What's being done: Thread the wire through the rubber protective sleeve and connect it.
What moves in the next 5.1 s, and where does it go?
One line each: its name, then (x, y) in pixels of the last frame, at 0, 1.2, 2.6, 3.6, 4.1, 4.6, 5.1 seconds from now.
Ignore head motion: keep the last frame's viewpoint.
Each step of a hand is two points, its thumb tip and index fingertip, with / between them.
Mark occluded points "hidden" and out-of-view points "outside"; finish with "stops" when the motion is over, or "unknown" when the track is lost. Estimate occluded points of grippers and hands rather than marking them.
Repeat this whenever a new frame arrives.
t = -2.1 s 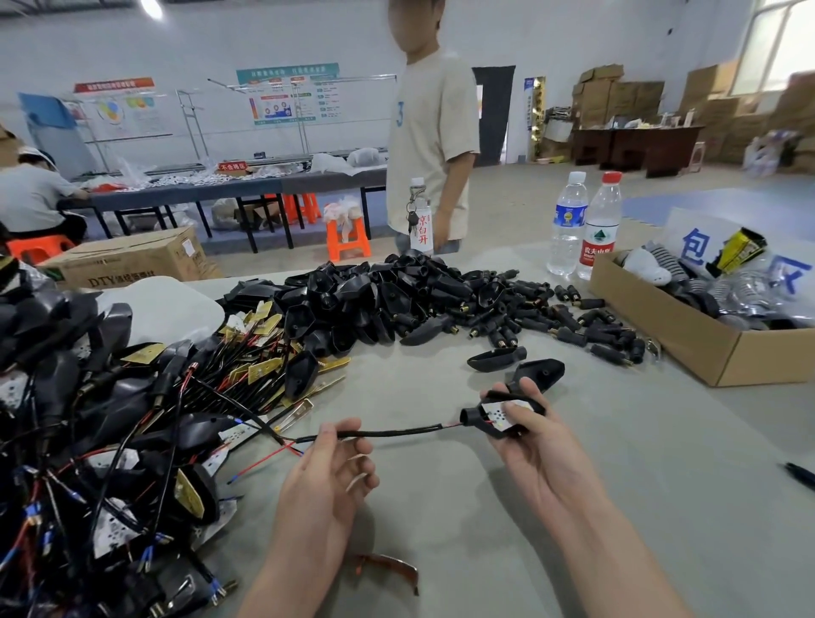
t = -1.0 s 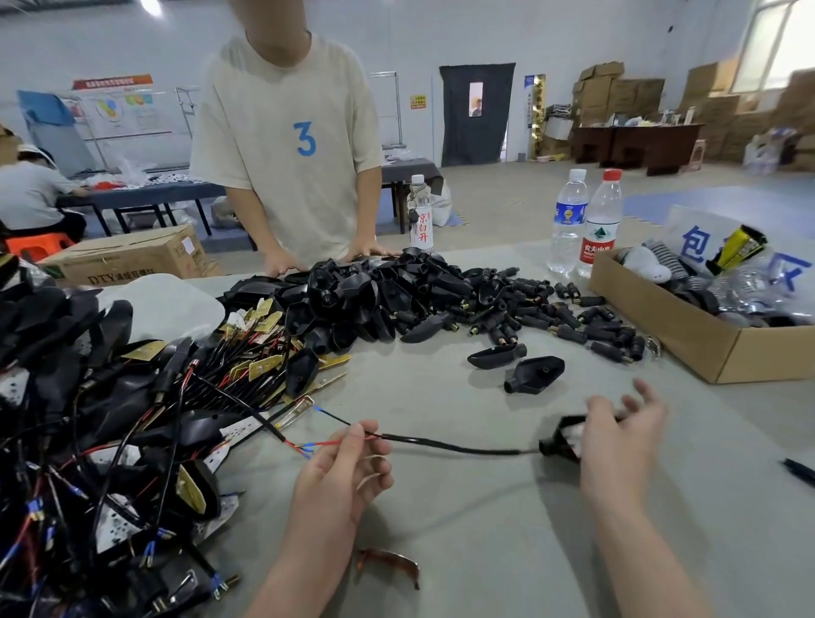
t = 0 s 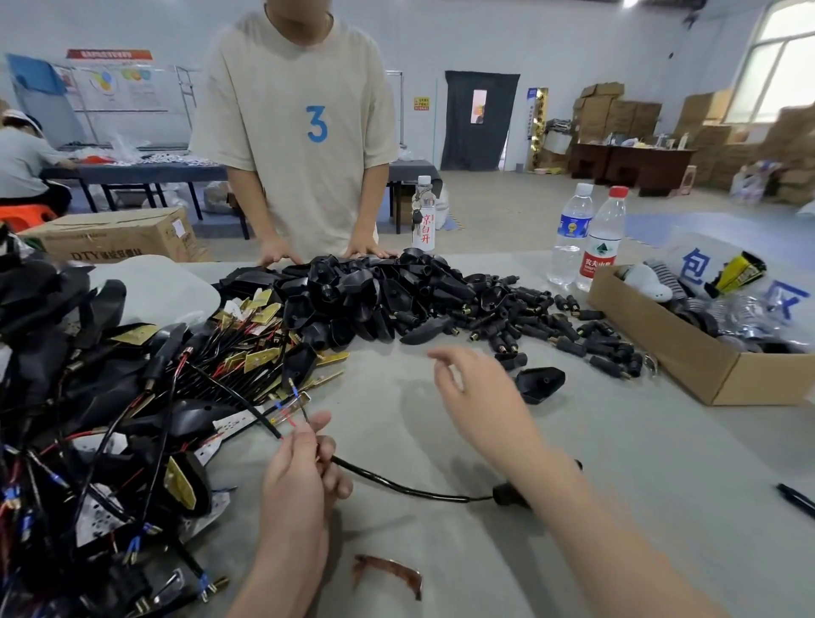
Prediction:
black mirror housing with white LED board and cable: (525, 491) (543, 493) (569, 489) (570, 492) (584, 494) (585, 498) (590, 500)
black rubber sleeve with brass threaded end: hidden (468, 360) (442, 439) (431, 435) (434, 435) (427, 443) (440, 444)
left hand: (305, 422)/(330, 416) (375, 429)/(381, 419) (400, 441)/(407, 446) (388, 443)/(393, 440) (403, 442)/(404, 440) stops
right hand: (440, 363)/(428, 352) (471, 370)/(459, 351) (453, 448)/(438, 418) (460, 437)/(462, 409) (463, 431)/(468, 400) (467, 429)/(465, 411) (493, 422)/(484, 410)

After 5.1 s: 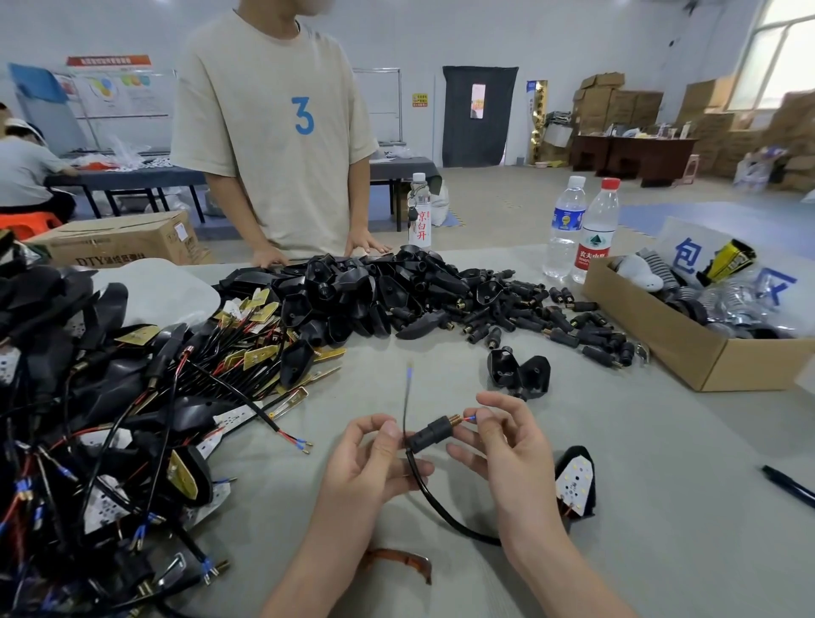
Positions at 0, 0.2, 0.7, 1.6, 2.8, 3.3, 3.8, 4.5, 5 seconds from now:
black mirror housing with white LED board and cable: (574, 483) (583, 487) (601, 521) (616, 530) (616, 531) (617, 533) (618, 534) (605, 534) (602, 535)
black rubber sleeve with brass threaded end: (430, 433) (432, 427) (438, 424) (446, 419) (438, 418) (434, 420) stops
left hand: (392, 427)/(396, 428) (403, 435)/(407, 432) (404, 439)/(408, 440) (387, 426)/(400, 451) (399, 435)/(395, 445) (400, 424)/(413, 443) (409, 432)/(411, 451) (399, 424)/(398, 447) (400, 423)/(400, 452)
right hand: (482, 412)/(473, 400) (481, 408)/(474, 394) (463, 413)/(454, 405) (465, 411)/(460, 405) (463, 410)/(454, 400) stops

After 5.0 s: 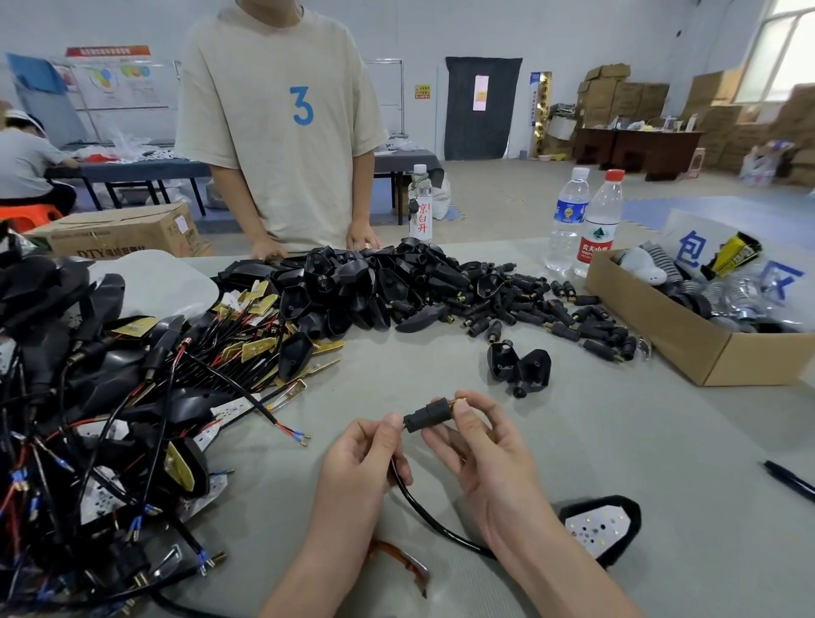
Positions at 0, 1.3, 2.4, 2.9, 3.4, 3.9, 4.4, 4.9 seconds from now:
black mirror housing with white LED board and cable: (601, 529) (603, 527) (602, 525) (602, 525) (622, 538) (680, 568) (623, 535) (626, 539)
black rubber sleeve with brass threaded end: (429, 414) (435, 414) (442, 412) (440, 417) (446, 423) (426, 439) (374, 413) (387, 419)
left hand: (397, 415)/(397, 445) (409, 433)/(416, 440) (409, 435)/(413, 436) (414, 437)/(416, 433) (434, 443)/(442, 441) (436, 464)/(443, 476) (382, 417)/(393, 427) (393, 425)/(405, 436)
right hand: (456, 407)/(451, 397) (458, 406)/(447, 395) (462, 404)/(455, 393) (467, 399)/(450, 395) (461, 387)/(447, 379) (398, 382)/(380, 383) (421, 446)/(413, 424) (428, 449)/(415, 448)

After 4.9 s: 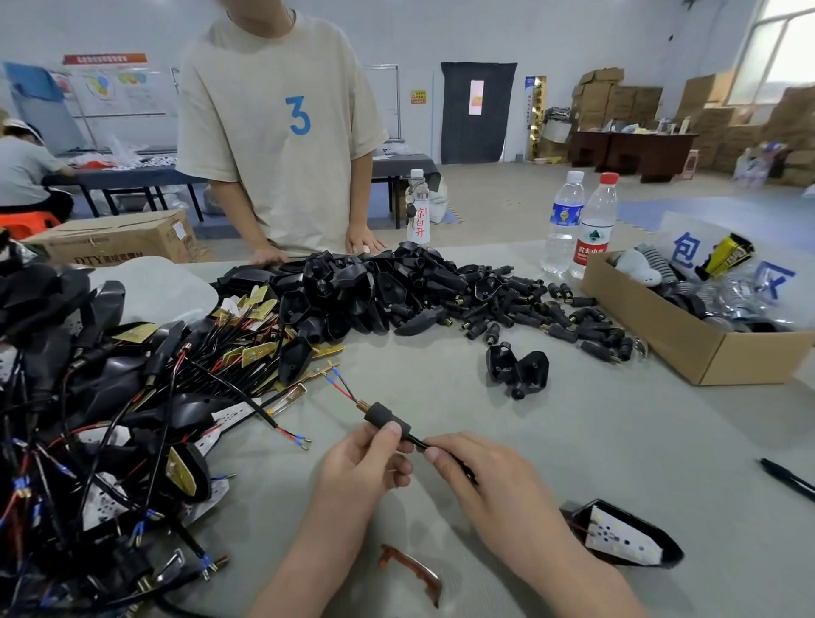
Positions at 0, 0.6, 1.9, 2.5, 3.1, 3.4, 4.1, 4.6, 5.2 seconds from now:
black mirror housing with white LED board and cable: (624, 535) (613, 529) (584, 519) (484, 482) (559, 505) (457, 475) (462, 470) (457, 445) (470, 438)
black rubber sleeve with brass threaded end: (387, 420) (419, 446) (420, 455) (393, 456) (414, 464) (413, 462) (400, 443) (386, 428) (396, 426)
left hand: (393, 426)/(405, 437) (418, 427)/(442, 449) (333, 403)/(368, 417) (305, 399)/(341, 413) (300, 400)/(335, 413) (260, 402)/(298, 407) (375, 418)/(394, 423) (358, 408)/(378, 409) (369, 414)/(390, 406)
right hand: (427, 449)/(415, 449) (455, 435)/(432, 409) (423, 459)/(417, 440) (437, 455)/(436, 440) (421, 472)/(419, 457) (425, 472)/(422, 458) (451, 439)/(442, 408) (449, 424)/(437, 416) (464, 420)/(459, 406)

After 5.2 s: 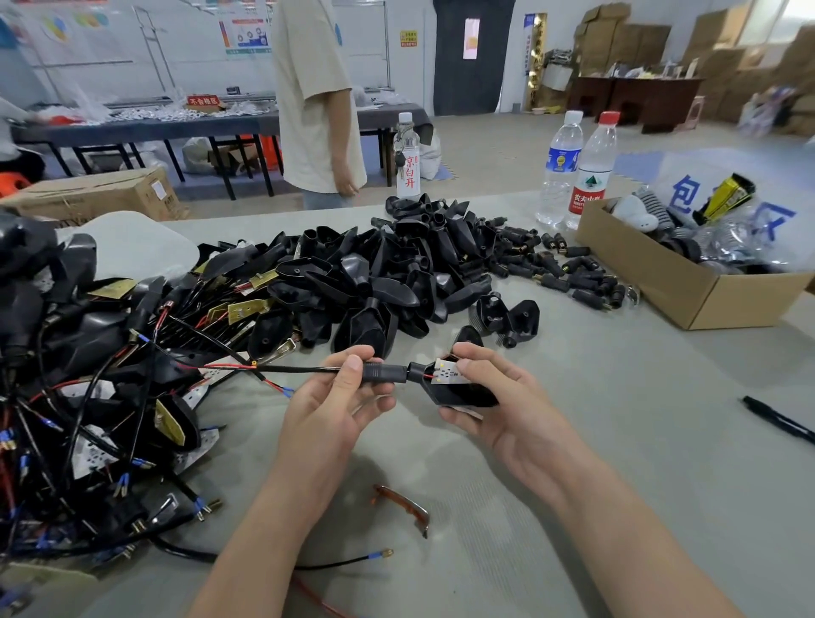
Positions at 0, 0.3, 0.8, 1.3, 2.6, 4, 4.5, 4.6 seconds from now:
left hand: (355, 361)/(377, 354) (371, 373)/(378, 348) (381, 374)/(386, 355) (376, 370)/(382, 353) (397, 377)/(389, 362) (343, 355)/(381, 356) stops
right hand: (452, 365)/(447, 351) (454, 363)/(447, 351) (452, 360)/(451, 369) (451, 358)/(443, 375) (449, 360)/(439, 375) (431, 386)/(430, 369) (440, 379)/(437, 364) (442, 379)/(439, 364)

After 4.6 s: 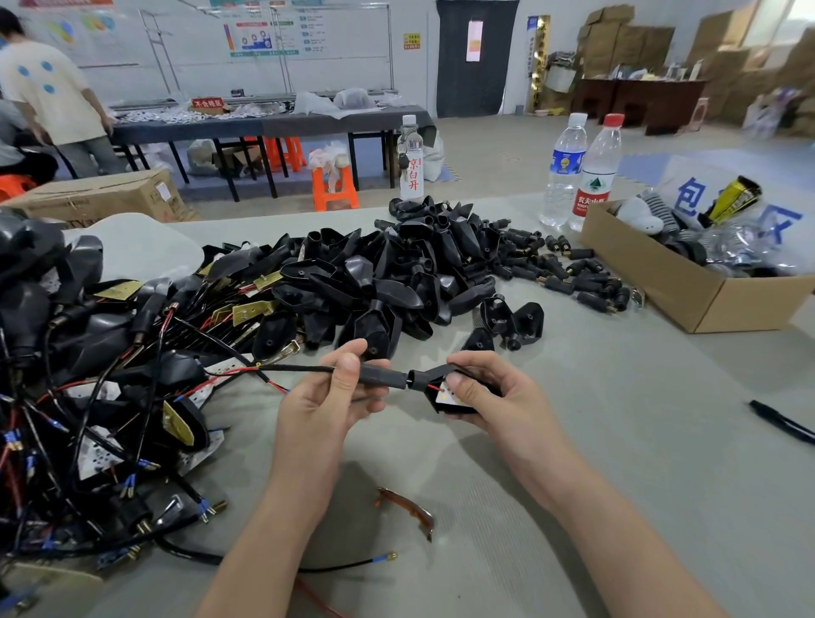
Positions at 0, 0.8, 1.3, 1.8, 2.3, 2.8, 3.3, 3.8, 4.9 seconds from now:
black rubber sleeve with brass threaded end: (382, 376) (380, 382) (387, 379) (387, 377) (392, 380) (396, 375) (394, 372) (401, 378) (403, 384)
left hand: (349, 350)/(373, 345) (323, 348)/(348, 363) (345, 354)/(362, 354) (332, 353)/(353, 354) (368, 361)/(385, 363) (368, 365)/(382, 353) (366, 376)/(371, 357) (377, 379)/(390, 360) (376, 377)/(380, 366)

